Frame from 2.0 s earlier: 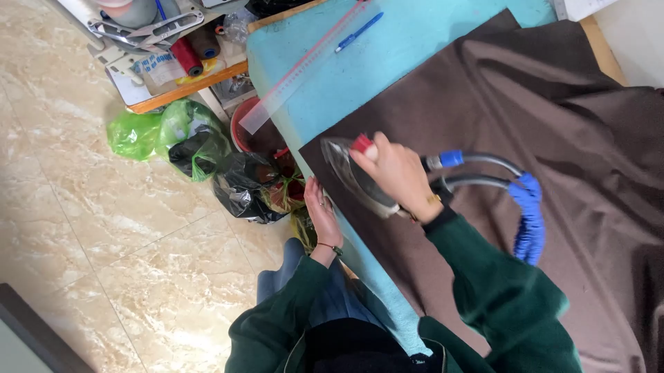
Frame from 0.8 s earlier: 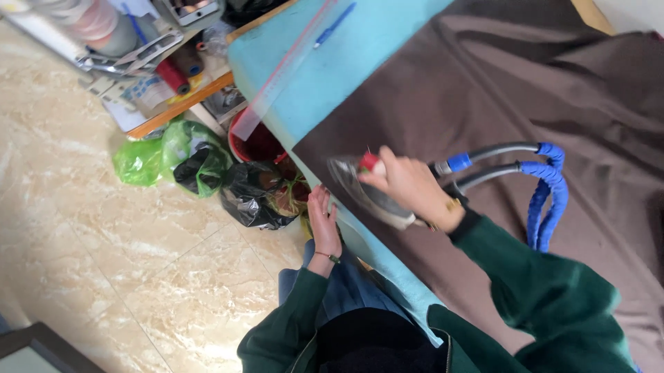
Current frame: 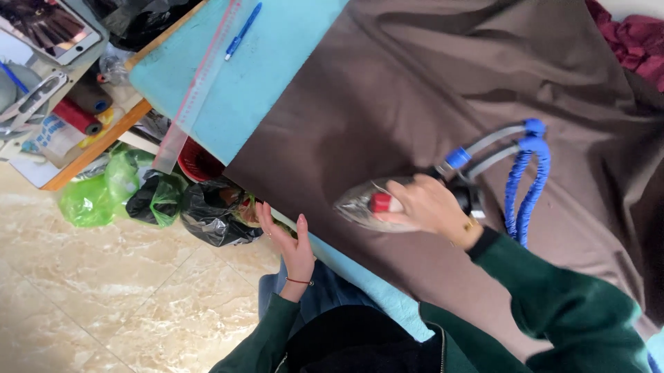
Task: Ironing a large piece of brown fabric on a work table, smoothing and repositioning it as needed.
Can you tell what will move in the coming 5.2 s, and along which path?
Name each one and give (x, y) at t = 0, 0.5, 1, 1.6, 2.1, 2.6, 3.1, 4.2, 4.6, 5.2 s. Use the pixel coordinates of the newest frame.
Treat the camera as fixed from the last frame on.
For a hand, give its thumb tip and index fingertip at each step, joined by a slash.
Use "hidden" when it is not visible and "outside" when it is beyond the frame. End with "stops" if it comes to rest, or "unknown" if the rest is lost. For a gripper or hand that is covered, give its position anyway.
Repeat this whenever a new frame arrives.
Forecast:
steam iron with red handle and blue hose: (394, 206) (299, 134) (285, 124) (282, 124) (308, 153) (301, 136) (292, 118) (405, 153) (339, 96) (332, 89)
left hand: (299, 216)/(265, 202) (274, 224)/(237, 214) (270, 225)/(235, 217) (288, 222)/(254, 210) (302, 216)/(261, 198) (301, 217)/(260, 203) (298, 219)/(258, 203) (306, 218)/(260, 202) (299, 217)/(268, 200) (299, 217)/(268, 200)
right hand: (375, 223)/(400, 198) (272, 139)/(292, 110) (260, 129)/(281, 104) (258, 127)/(279, 102) (286, 151)/(312, 134) (280, 132)/(304, 109) (259, 100)/(292, 88) (394, 146)/(421, 133) (314, 73)/(346, 63) (308, 60)/(333, 54)

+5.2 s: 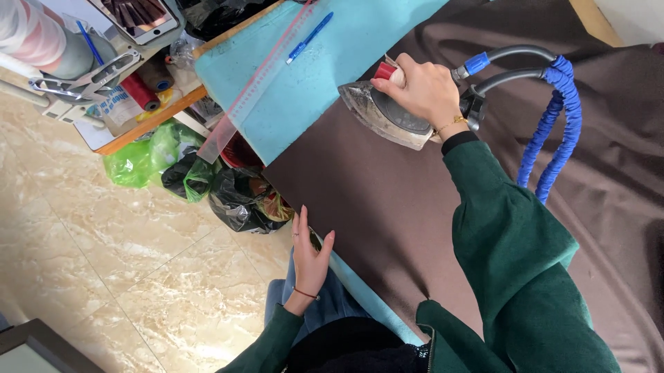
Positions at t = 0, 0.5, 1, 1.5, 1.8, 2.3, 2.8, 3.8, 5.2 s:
steam iron with red handle and blue hose: (391, 111) (397, 115) (438, 259) (512, 324) (520, 327) outside outside hidden hidden
large brown fabric: (503, 166) (503, 166) (503, 166) (503, 166) (503, 166) (503, 166) (503, 166) (503, 166) (592, 239)
left hand: (330, 232)/(303, 207) (332, 232)/(302, 207) (331, 235)/(302, 202) (359, 249)/(348, 216) (401, 304)/(410, 271) (416, 329)/(423, 297) (440, 360)/(457, 330) (354, 175)/(348, 150) (367, 58)/(349, 64)
right hand: (375, 78)/(401, 77) (375, 86)/(402, 82) (416, 245)/(445, 235) (474, 302)/(512, 314) (470, 304)/(508, 301) outside outside outside outside

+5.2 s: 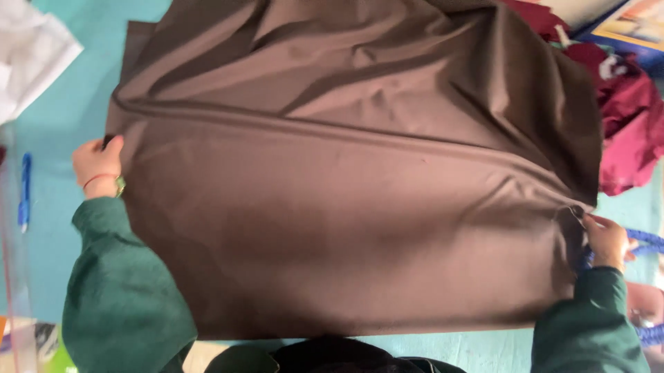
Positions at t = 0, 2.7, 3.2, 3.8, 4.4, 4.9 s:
large brown fabric: (353, 161) (327, 186) (324, 190) (335, 195) (340, 197) (337, 210)
left hand: (118, 140)/(106, 159) outside (18, 240)/(11, 249) (43, 246)/(31, 251) (37, 259)/(15, 274) (26, 289)/(1, 288)
right hand: (583, 214)/(593, 219) (591, 336)/(589, 324) (563, 337)/(565, 335) (560, 359)/(560, 364) outside outside

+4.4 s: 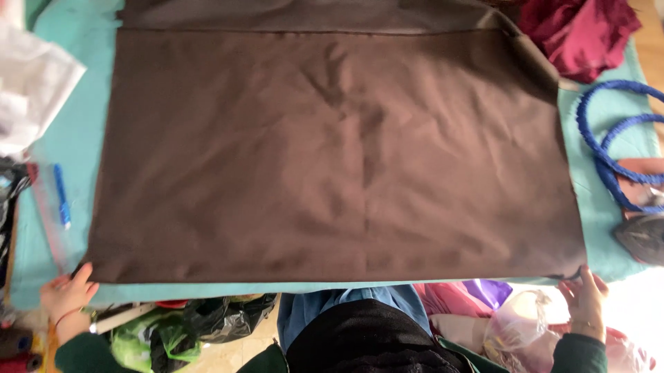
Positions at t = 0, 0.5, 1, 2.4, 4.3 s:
steam iron with red handle and blue hose: (644, 239) (644, 239) (644, 239) (644, 239) (465, 175)
large brown fabric: (337, 140) (336, 151) (336, 150) (371, 151) (302, 149)
left hand: (89, 256)/(74, 273) (86, 281)/(65, 282) (305, 218)/(293, 192) (435, 212)/(429, 183) (338, 260)/(313, 244)
right hand: (585, 261)/(589, 269) (599, 264)/(615, 271) (442, 192)/(453, 171) (574, 206)/(579, 214) (466, 159)/(468, 141)

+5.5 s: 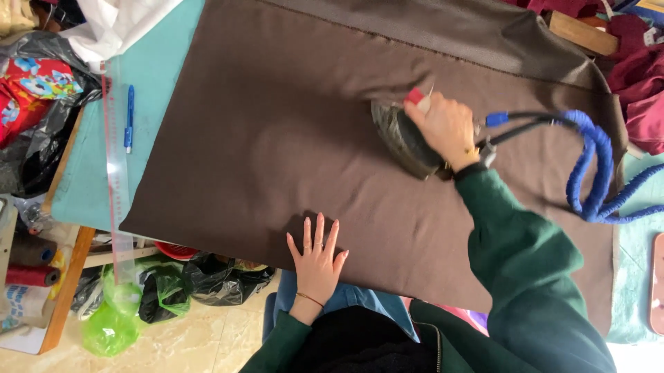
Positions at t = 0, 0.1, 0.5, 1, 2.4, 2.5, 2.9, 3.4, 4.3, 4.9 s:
steam iron with red handle and blue hose: (413, 136) (410, 156) (412, 203) (406, 99) (436, 191) (438, 165) (443, 86) (438, 118) (431, 92) (424, 190)
left hand: (347, 252)/(338, 221) (353, 257)/(344, 224) (373, 268)/(369, 234) (371, 263)/(368, 232) (378, 277)/(375, 258) (379, 278)/(375, 257) (388, 264)/(383, 226) (389, 262)/(381, 230) (339, 209)/(318, 180) (398, 305)/(404, 273)
right hand: (401, 107)/(433, 113) (399, 128)/(430, 134) (404, 188)/(434, 189) (392, 65)/(425, 69) (431, 175)/(460, 177) (431, 145)/(463, 149) (438, 46)/(462, 59) (428, 90)/(453, 90) (421, 54)/(451, 61) (420, 171)/(448, 173)

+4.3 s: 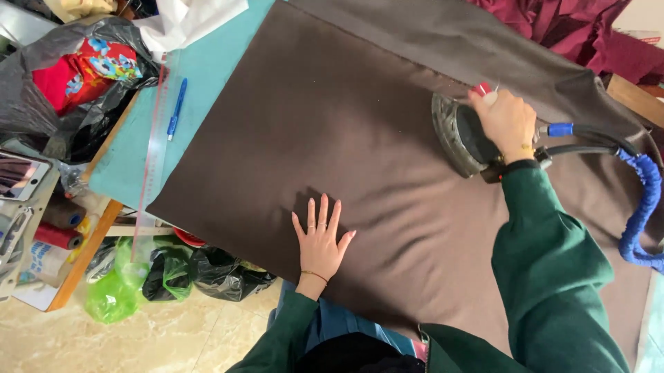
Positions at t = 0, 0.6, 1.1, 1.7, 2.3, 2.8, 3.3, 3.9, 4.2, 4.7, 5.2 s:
steam iron with red handle and blue hose: (470, 134) (445, 232) (435, 209) (438, 180) (432, 244) (424, 206) (405, 114) (404, 121) (390, 181) (378, 146) (383, 116)
left hand: (355, 232)/(339, 200) (396, 344)/(408, 312) (401, 343)/(397, 321) (402, 328)/(402, 311) (415, 171)/(422, 146) (291, 127)/(271, 105) (342, 212)/(326, 183) (356, 230)/(334, 198) (379, 300)/(377, 255) (380, 292)/(377, 258) (383, 288)/(377, 258)
right hand: (466, 95)/(497, 108) (445, 213)/(474, 220) (430, 188)/(459, 194) (434, 151)/(461, 163) (424, 234)/(456, 236) (412, 194)/(445, 193) (397, 74)/(425, 86) (394, 82)/(419, 93) (381, 158)/(410, 158) (368, 117)/(398, 122) (373, 78)/(399, 89)

